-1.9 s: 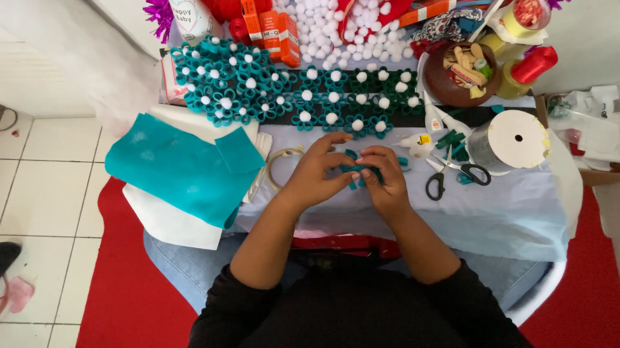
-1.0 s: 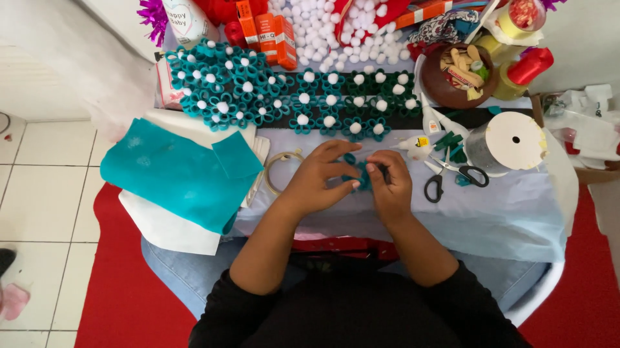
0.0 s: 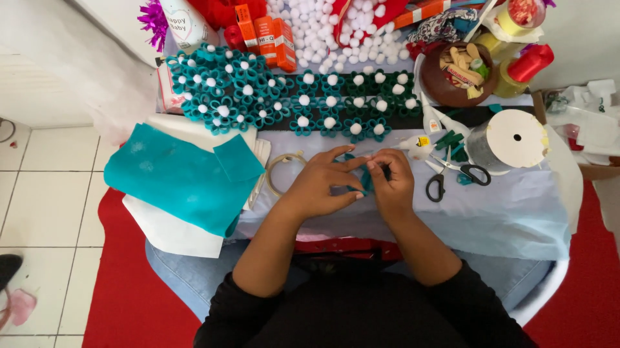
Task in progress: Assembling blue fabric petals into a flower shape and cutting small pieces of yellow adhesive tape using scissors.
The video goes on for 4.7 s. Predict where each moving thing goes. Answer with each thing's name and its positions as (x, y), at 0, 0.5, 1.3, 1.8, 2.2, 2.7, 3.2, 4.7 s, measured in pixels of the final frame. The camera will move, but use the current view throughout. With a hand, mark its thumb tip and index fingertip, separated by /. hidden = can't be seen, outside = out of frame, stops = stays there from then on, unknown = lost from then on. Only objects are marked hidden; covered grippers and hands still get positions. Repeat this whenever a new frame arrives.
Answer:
teal fabric petal strip: (372, 164) (362, 172) stops
left hand: (365, 192)/(362, 191) (355, 173)/(356, 171) (353, 174)/(356, 172) (356, 172)/(358, 167) (355, 170)/(355, 165) (355, 169)/(357, 165) (354, 170)/(358, 163) (351, 168)/(357, 170)
right hand: (370, 157)/(371, 162) (370, 168)/(370, 172) (363, 170)/(367, 173) (364, 167)/(370, 162) (364, 167)/(365, 167) (364, 167)/(364, 165) (363, 167)/(363, 168) (364, 168)/(362, 171)

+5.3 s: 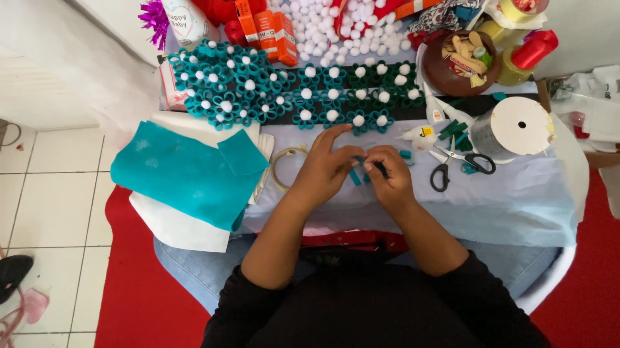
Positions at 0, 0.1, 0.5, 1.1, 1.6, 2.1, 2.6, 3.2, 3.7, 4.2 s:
teal fabric petal strip: (363, 161) (363, 162) (365, 162) (369, 157) (365, 159) (365, 159) (365, 149) stops
teal fabric petal strip: (354, 176) (354, 176) (354, 176) (354, 176) (354, 176) (354, 176) (354, 176) (354, 176) (355, 169) (359, 160)
left hand: (355, 158)/(364, 155) (355, 160)/(362, 157) (356, 158)/(362, 160) (356, 157)/(360, 158) (359, 161)/(359, 154) (361, 162)/(357, 160) (343, 145)/(346, 134) (342, 146)/(346, 136) (343, 148)/(347, 138) (360, 160)/(360, 156)
right hand: (367, 160)/(366, 164) (368, 160)/(366, 164) (368, 161)/(367, 165) (374, 156)/(374, 152) (370, 158)/(371, 158) (370, 156)/(369, 157) (365, 155)/(368, 153) (364, 166)/(367, 154) (352, 167)/(355, 163) (369, 161)/(363, 161)

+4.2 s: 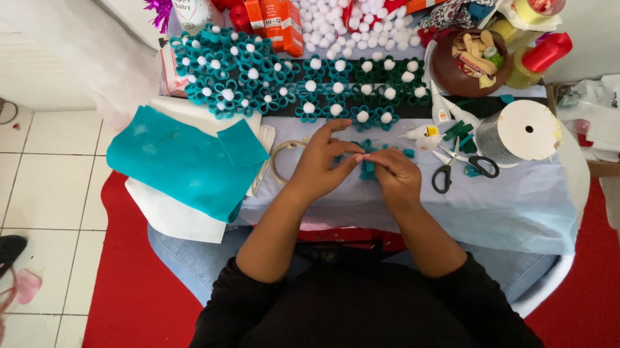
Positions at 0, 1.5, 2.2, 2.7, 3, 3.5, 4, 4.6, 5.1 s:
right hand: (371, 158)/(365, 157) (367, 160)/(369, 160) (363, 162)/(368, 156) (372, 157)/(372, 156) (374, 157)/(370, 156) (366, 155)/(365, 149) (370, 159)/(370, 159) (374, 160)/(379, 160) (376, 156)/(382, 156)

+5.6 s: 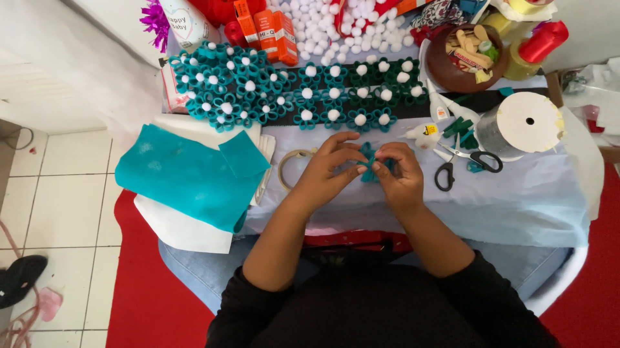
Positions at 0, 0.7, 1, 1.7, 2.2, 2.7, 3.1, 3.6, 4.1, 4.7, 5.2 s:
right hand: (373, 160)/(379, 156) (368, 164)/(371, 159) (369, 164)/(373, 160) (368, 162)/(371, 159) (370, 159)/(373, 158) (366, 163)/(372, 153) (367, 165)/(367, 161) (367, 163)/(368, 162) (368, 163)/(367, 161) (369, 161)/(368, 164) (366, 169)/(367, 157)

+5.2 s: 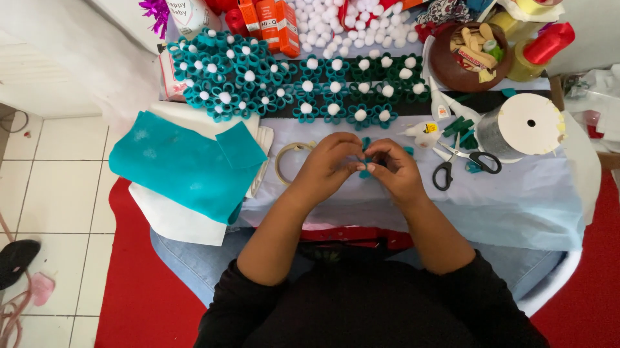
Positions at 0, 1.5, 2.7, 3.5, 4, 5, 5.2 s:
teal fabric petal strip: (367, 160) (385, 135) (385, 135) (385, 135) (385, 135) hidden hidden
teal fabric petal strip: hidden (377, 161) (371, 153) (370, 156) (367, 155) (366, 159) (364, 160)
left hand: (365, 163)/(367, 153) (340, 145)/(348, 135) (344, 148)/(364, 140) (360, 159)/(360, 152) stops
right hand: (365, 165)/(366, 153) (396, 144)/(402, 129) (370, 153)/(374, 147) (375, 152)/(376, 147) (371, 153)/(364, 146) (367, 159)/(367, 154) (365, 162)/(366, 156)

